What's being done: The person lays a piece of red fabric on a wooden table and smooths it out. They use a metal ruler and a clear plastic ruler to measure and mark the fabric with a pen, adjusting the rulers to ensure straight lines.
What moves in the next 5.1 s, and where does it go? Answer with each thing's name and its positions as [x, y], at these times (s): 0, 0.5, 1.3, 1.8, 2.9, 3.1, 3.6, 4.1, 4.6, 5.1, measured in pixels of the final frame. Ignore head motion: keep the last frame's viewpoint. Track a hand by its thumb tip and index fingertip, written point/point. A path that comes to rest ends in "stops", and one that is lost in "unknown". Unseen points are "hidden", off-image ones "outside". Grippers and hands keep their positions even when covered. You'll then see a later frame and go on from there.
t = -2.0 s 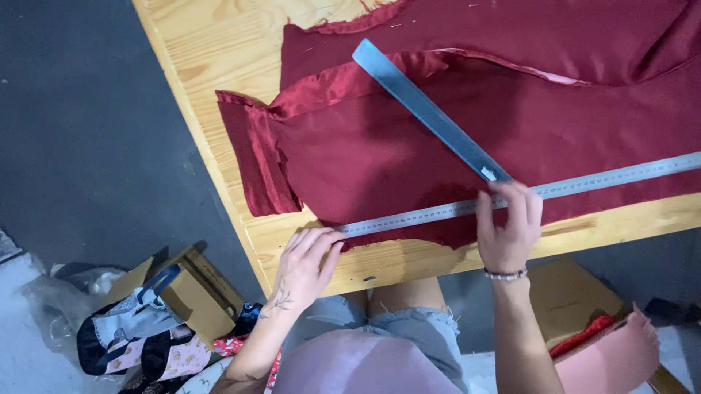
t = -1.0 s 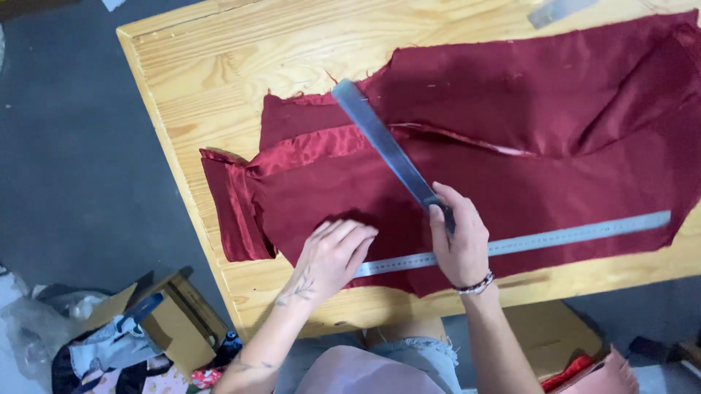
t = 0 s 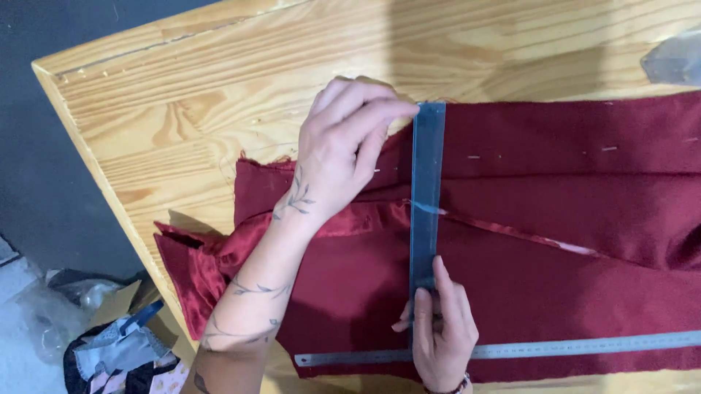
clear blue plastic ruler: [425, 219] [422, 203] [423, 200] [424, 200] [425, 201] [424, 199] [430, 222] [433, 220] [427, 201] [428, 203]
left hand: [388, 113]/[413, 110] [416, 123]/[421, 92] [421, 126]/[422, 92] [421, 128]/[423, 92] [422, 124]/[423, 91] [416, 117]/[423, 91] [391, 105]/[413, 76] [388, 102]/[415, 82] [430, 130]/[428, 107] [432, 133]/[429, 108]
right hand: [424, 293]/[436, 262] [406, 284]/[433, 258] [405, 286]/[434, 258] [406, 288]/[433, 259] [410, 289]/[436, 260] [409, 286]/[434, 257] [410, 290]/[438, 263] [408, 286]/[439, 263] stops

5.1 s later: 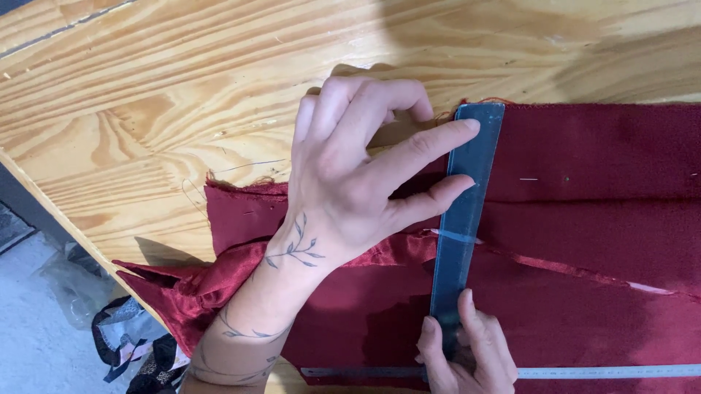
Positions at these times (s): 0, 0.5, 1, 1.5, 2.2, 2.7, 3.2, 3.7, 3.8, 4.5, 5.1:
clear blue plastic ruler: [457, 239] [456, 237] [456, 237] [460, 237] [463, 241] [479, 251] outside outside [466, 393] outside outside
left hand: [471, 159]/[470, 127] [468, 166]/[470, 125] [477, 188]/[469, 124] [480, 186]/[473, 117] [482, 167]/[477, 110] [501, 246]/[470, 140] unknown
right hand: [425, 315]/[465, 294] [426, 316]/[465, 293] [426, 316]/[463, 292] [431, 323]/[465, 293] [432, 328]/[469, 308] [453, 355]/[499, 324] outside outside outside outside outside

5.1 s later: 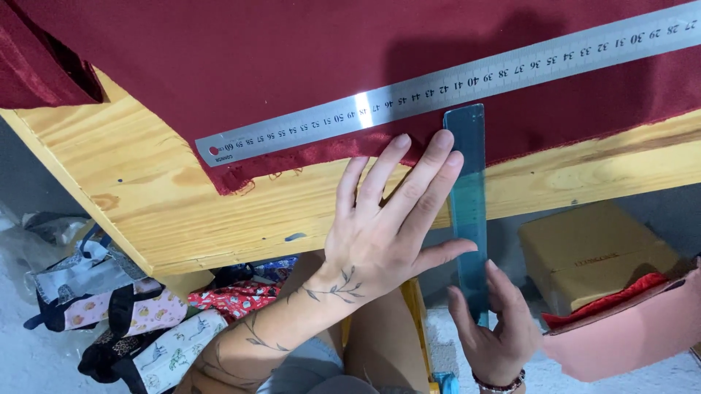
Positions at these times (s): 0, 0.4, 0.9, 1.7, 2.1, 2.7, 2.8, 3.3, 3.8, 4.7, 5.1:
long metal ruler: [619, 43] [619, 43] [619, 43] [619, 43] [619, 43] [646, 33] stops
right hand: [450, 294]/[492, 269] [452, 295]/[491, 270] [455, 291]/[496, 271] [458, 293]/[497, 267] [471, 280]/[517, 252] [513, 103]/[495, 57] [512, 99]/[493, 61] [513, 97]/[491, 70] [511, 95]/[495, 74] [514, 103]/[501, 73] [516, 103]/[502, 76]

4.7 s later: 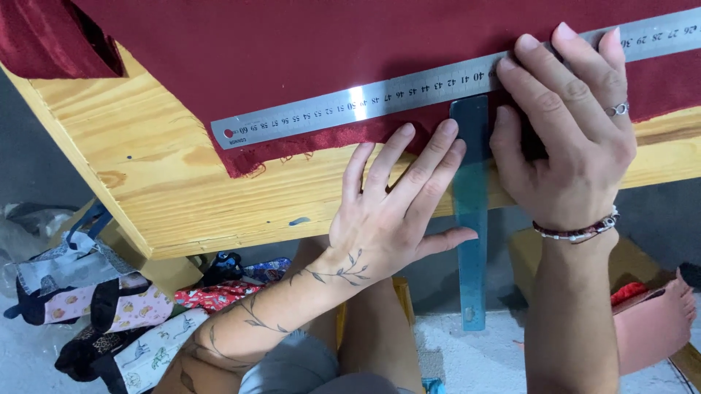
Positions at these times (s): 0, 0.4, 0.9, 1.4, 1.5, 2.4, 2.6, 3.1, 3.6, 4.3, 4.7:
long metal ruler: [630, 42] [627, 44] [632, 43] [624, 43] [621, 46] [633, 46] [647, 47] [576, 48] [573, 39] [556, 37] [538, 36]
left hand: [484, 230]/[457, 143] [485, 228]/[459, 145] [487, 235]/[459, 144] [426, 129]/[411, 18] [425, 138]/[411, 26] [435, 172]/[415, 21] [436, 168]/[425, 24] [435, 166]/[431, 23] [502, 239]/[554, 148] [643, 248]/outside [637, 233]/outside
right hand: [509, 98]/[498, 70] [511, 98]/[499, 73] [509, 100]/[500, 69] [510, 95]/[499, 71] [511, 97]/[502, 71] [520, 98]/[510, 73] [532, 105]/[525, 74] outside outside outside outside

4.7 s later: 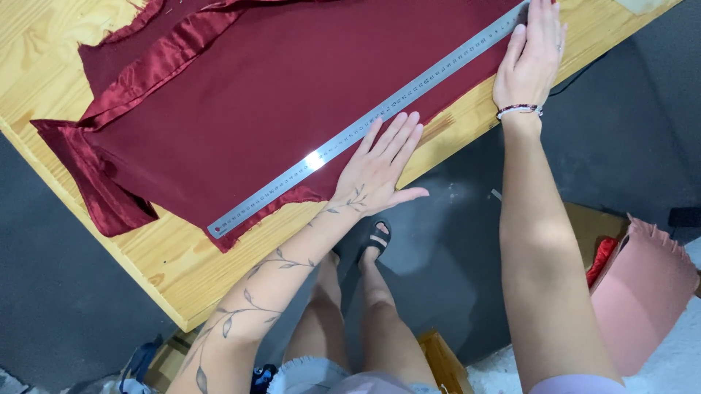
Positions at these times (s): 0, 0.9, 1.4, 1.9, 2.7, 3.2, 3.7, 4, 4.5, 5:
left hand: [430, 194]/[423, 126] [425, 195]/[407, 134] [378, 231]/[347, 186] [292, 276]/[273, 250] [215, 236]/[201, 226] [218, 235]/[205, 228] [219, 236]/[206, 228] [220, 235]/[206, 230] [219, 235]/[203, 227] [312, 249]/[296, 217]
right hand: [524, 28]/outside [461, 111]/[481, 61] [500, 77]/[526, 27] unknown

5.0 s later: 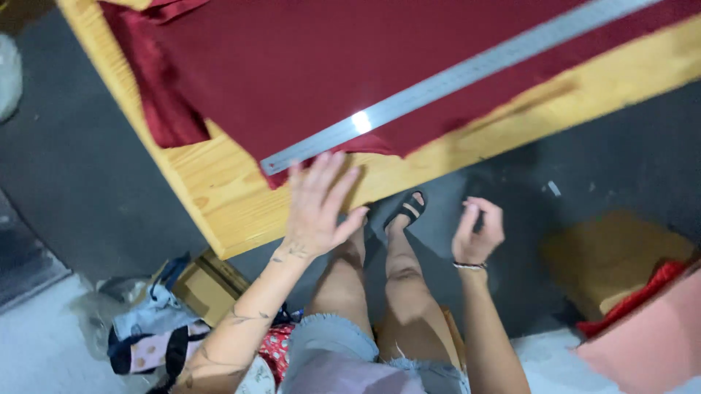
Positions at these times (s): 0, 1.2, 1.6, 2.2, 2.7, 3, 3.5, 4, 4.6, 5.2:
clear blue plastic ruler: hidden [443, 164] [461, 147] [614, 115] [668, 54] outside outside outside [689, 64] [684, 71]
right hand: [476, 206]/[470, 202] [444, 193]/[456, 181] [453, 180]/[458, 178] [527, 177]/[505, 156] [583, 64]/[576, 38] outside outside [686, 77]/outside [673, 136]/[700, 111] [674, 140]/outside

